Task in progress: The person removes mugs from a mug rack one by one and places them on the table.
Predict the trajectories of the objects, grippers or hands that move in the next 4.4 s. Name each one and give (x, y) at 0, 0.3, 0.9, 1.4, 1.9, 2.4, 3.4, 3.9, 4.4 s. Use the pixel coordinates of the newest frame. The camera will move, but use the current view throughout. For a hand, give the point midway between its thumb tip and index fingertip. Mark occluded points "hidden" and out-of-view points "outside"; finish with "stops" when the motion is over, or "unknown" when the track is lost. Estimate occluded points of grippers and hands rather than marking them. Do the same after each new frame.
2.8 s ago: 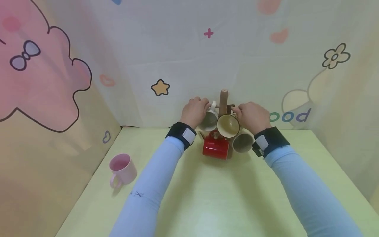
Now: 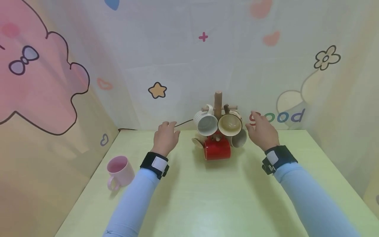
cream patterned mug with dark rim and handle: (230, 124) (230, 124) (230, 124) (230, 123) (230, 124) (230, 124) (238, 121) (249, 121) (258, 127)
left hand: (181, 126) (180, 139) (186, 159) (189, 163) (188, 164) (189, 166) (191, 167) stops
right hand: (248, 119) (243, 125) (234, 126) (230, 125) (229, 125) (229, 125) (236, 121) (246, 121) (252, 127)

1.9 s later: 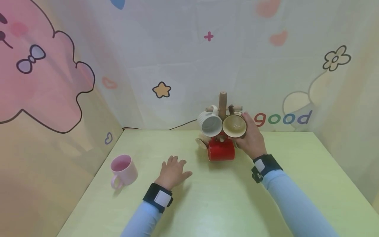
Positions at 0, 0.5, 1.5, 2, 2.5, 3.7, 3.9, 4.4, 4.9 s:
cream patterned mug with dark rim and handle: (235, 125) (234, 125) (241, 122) (252, 122) (262, 129) (258, 161) (255, 165) (244, 177) (232, 189)
left hand: (191, 165) (192, 166) (194, 168) (195, 169) (195, 169) (197, 171) (199, 172) (203, 172) (208, 172)
right hand: (234, 126) (233, 126) (240, 122) (251, 123) (257, 128) (256, 155) (253, 158) (244, 168) (233, 178)

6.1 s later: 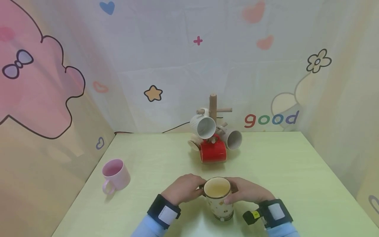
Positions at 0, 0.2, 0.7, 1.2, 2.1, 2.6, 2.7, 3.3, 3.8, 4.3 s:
cream patterned mug with dark rim and handle: (219, 197) (219, 198) (222, 198) (222, 193) (212, 184) (198, 176) (195, 174) (180, 168) (162, 163) (146, 165)
left hand: (208, 185) (208, 187) (209, 191) (209, 189) (204, 179) (193, 174) (191, 173) (178, 168) (162, 163) (147, 165)
right hand: (219, 186) (219, 187) (221, 185) (224, 178) (226, 174) (233, 174) (234, 173) (241, 173) stops

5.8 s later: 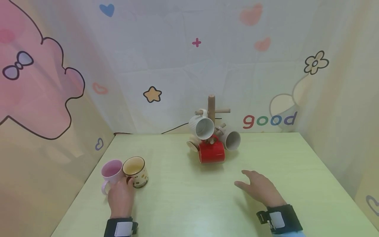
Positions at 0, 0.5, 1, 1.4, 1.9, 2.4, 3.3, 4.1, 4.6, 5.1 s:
left hand: (137, 176) (138, 176) (138, 173) (138, 167) (157, 151) (176, 140) (199, 116) stops
right hand: (238, 174) (238, 175) (237, 174) (237, 174) (237, 171) (237, 164) (232, 120) (227, 114) stops

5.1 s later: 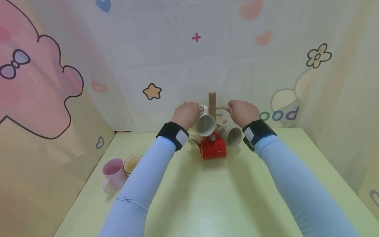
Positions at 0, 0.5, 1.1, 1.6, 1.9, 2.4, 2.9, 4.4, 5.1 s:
left hand: (201, 114) (203, 116) (204, 121) (206, 121) (208, 120) (209, 120) (206, 111) (205, 104) (204, 103)
right hand: (228, 110) (227, 109) (227, 106) (226, 104) (225, 104) (225, 104) (227, 102) (211, 120) (212, 120)

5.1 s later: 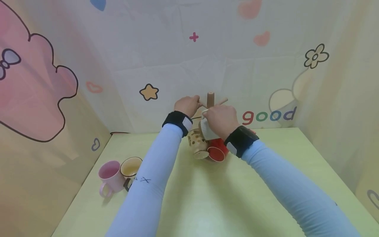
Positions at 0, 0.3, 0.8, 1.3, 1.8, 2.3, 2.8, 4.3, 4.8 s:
left hand: (202, 104) (201, 105) (199, 107) (200, 109) (200, 110) (201, 111) (201, 112) (198, 117) (192, 130)
right hand: (210, 121) (212, 120) (218, 121) (222, 118) (224, 116) (226, 113) (227, 113) (229, 109) (233, 114)

